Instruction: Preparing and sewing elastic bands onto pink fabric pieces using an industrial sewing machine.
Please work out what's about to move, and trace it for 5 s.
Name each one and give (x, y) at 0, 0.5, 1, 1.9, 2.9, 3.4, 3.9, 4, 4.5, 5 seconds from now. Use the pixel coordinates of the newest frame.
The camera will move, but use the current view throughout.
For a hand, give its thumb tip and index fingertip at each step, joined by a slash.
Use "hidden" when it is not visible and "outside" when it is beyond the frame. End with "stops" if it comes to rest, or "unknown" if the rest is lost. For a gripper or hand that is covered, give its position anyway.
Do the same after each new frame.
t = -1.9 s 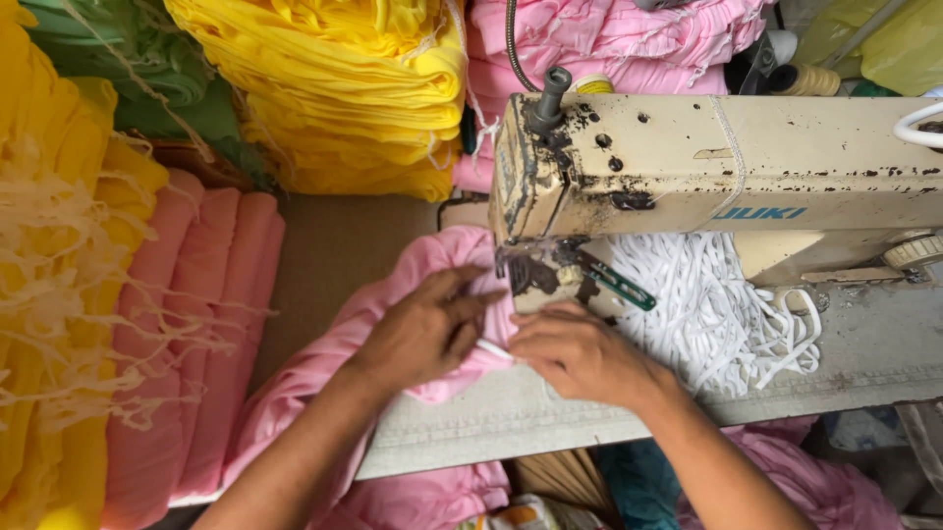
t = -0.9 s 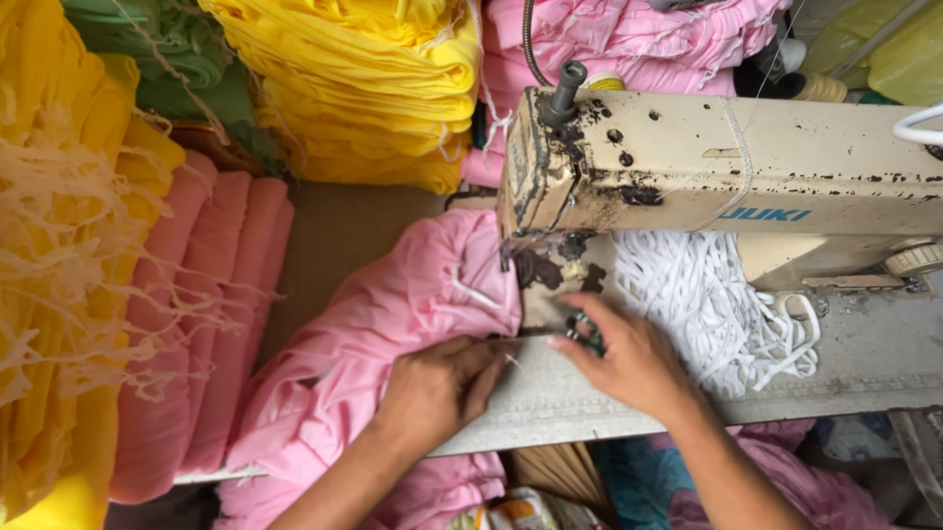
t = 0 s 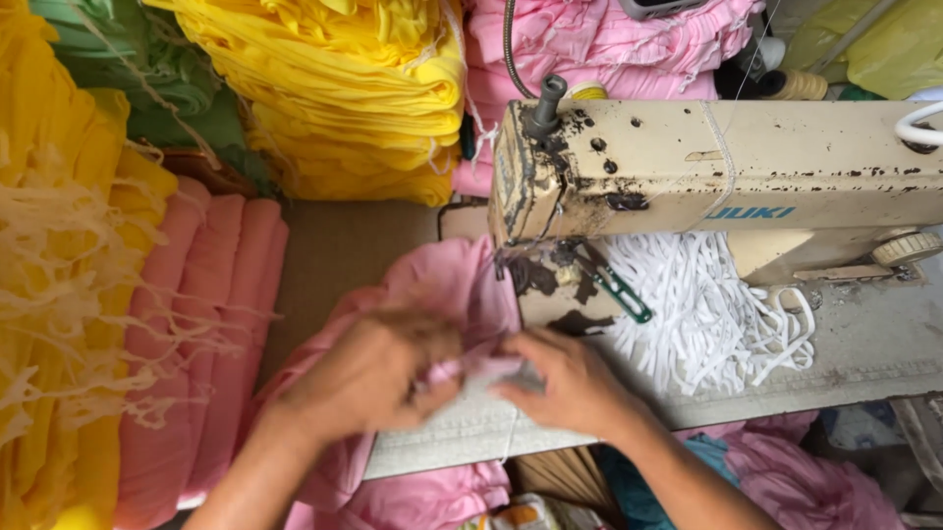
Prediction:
pink fabric piece: (383, 317) (395, 371) (392, 398) (360, 325) (383, 373) (374, 328) (381, 347) (377, 350) (381, 348) (370, 276)
left hand: (466, 375)/(450, 371) (515, 422)/(515, 420) (534, 505)/(521, 469) (473, 315)/(470, 313) (478, 376)/(517, 349) (476, 318)/(500, 295) (501, 414)/(466, 425) (501, 374)/(469, 387) (484, 377)/(517, 349) (462, 275)/(473, 263)
right hand: (494, 392)/(500, 365) (556, 426)/(560, 453) (540, 447)/(525, 434) (507, 341)/(495, 342) (524, 481)/(511, 482) (508, 384)/(500, 383) (512, 418)/(497, 409) (516, 443)/(501, 436) (524, 427)/(511, 422) (481, 339)/(464, 316)

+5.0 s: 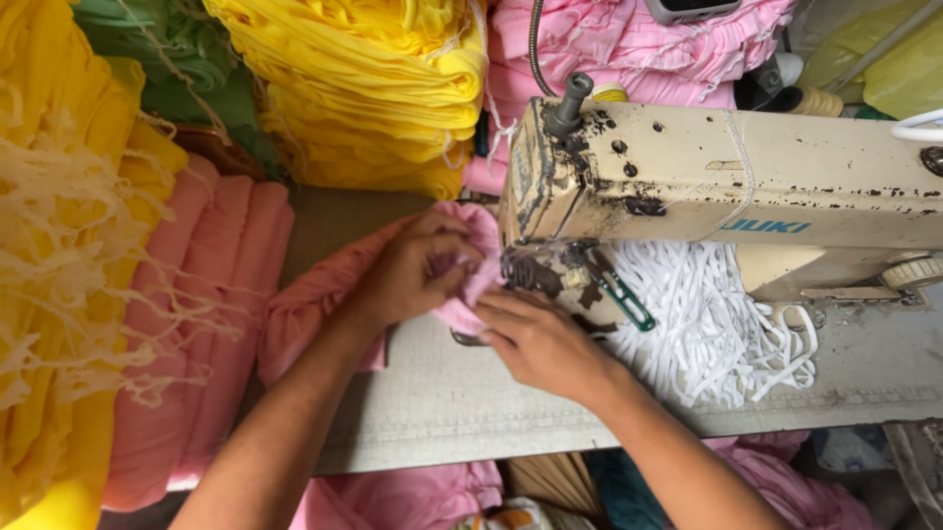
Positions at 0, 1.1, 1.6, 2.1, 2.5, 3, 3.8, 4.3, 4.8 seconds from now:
pink fabric piece: hidden (428, 494) outside outside outside outside (504, 382) (505, 389) (503, 413)
left hand: (470, 269)/(482, 258) outside outside outside outside (500, 520)/(524, 479) (480, 272)/(484, 257) (474, 300)/(480, 278) (509, 444)/(534, 433)
right hand: (485, 335)/(469, 310) outside/(472, 503) (504, 499)/(512, 471) outside outside (605, 457)/(603, 479) (545, 254)/(566, 256) (637, 247)/(650, 249) (564, 410)/(546, 401)

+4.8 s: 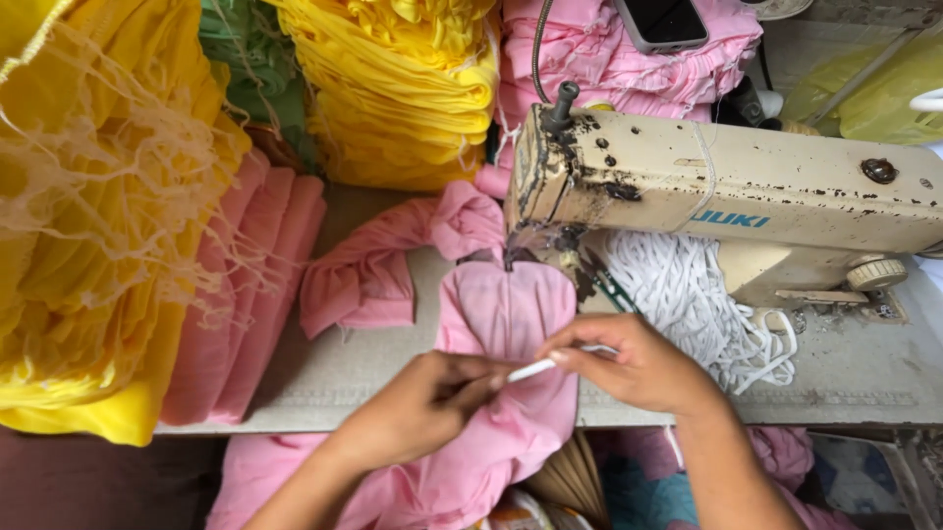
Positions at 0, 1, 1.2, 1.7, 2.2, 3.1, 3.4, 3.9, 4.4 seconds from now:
white elastic band: (533, 368) (509, 392) (507, 412) (493, 392) (497, 361) (501, 319) (504, 321) hidden hidden
left hand: (503, 380)/(526, 378) (432, 354)/(440, 334) (489, 368)/(496, 341) (501, 346)/(512, 319) (505, 283)/(503, 280) (487, 284)/(503, 275) (494, 280)/(504, 275) (523, 291)/(523, 267) (547, 308)/(530, 260)
right hand: (553, 365)/(538, 359) (582, 351)/(572, 344) (500, 384)/(500, 373) (507, 343)/(505, 333) (525, 290)/(520, 285) (543, 288)/(518, 285) (543, 287)/(518, 282) (648, 278)/(653, 272) (799, 300)/(787, 295)

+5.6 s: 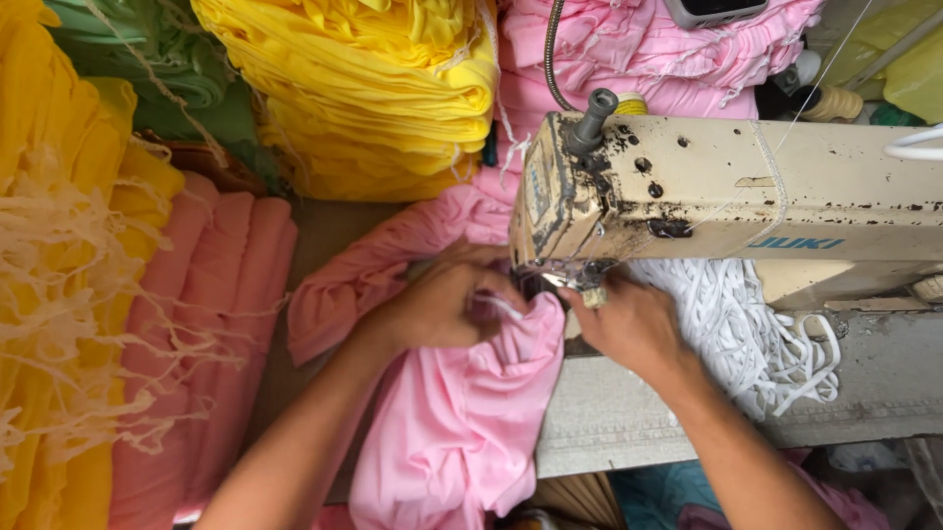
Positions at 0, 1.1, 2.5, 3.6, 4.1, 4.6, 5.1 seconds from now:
pink fabric piece: (464, 405) (391, 391) (376, 389) (395, 399) (383, 411) (377, 384) (421, 343)
white elastic band: (501, 306) hidden (503, 376) hidden hidden (504, 409) (482, 338)
left hand: (501, 333)/(525, 310) (519, 344)/(515, 333) (491, 341)/(512, 319) (520, 505)/(510, 484) (539, 485)/(509, 468) (503, 374)/(527, 350) (461, 360)/(466, 337)
right hand: (570, 299)/(591, 296) (514, 499)/(516, 492) (532, 397)/(518, 392) (553, 455)/(552, 459) (547, 489)/(529, 484) (537, 423)/(521, 421) (516, 350)/(497, 330)

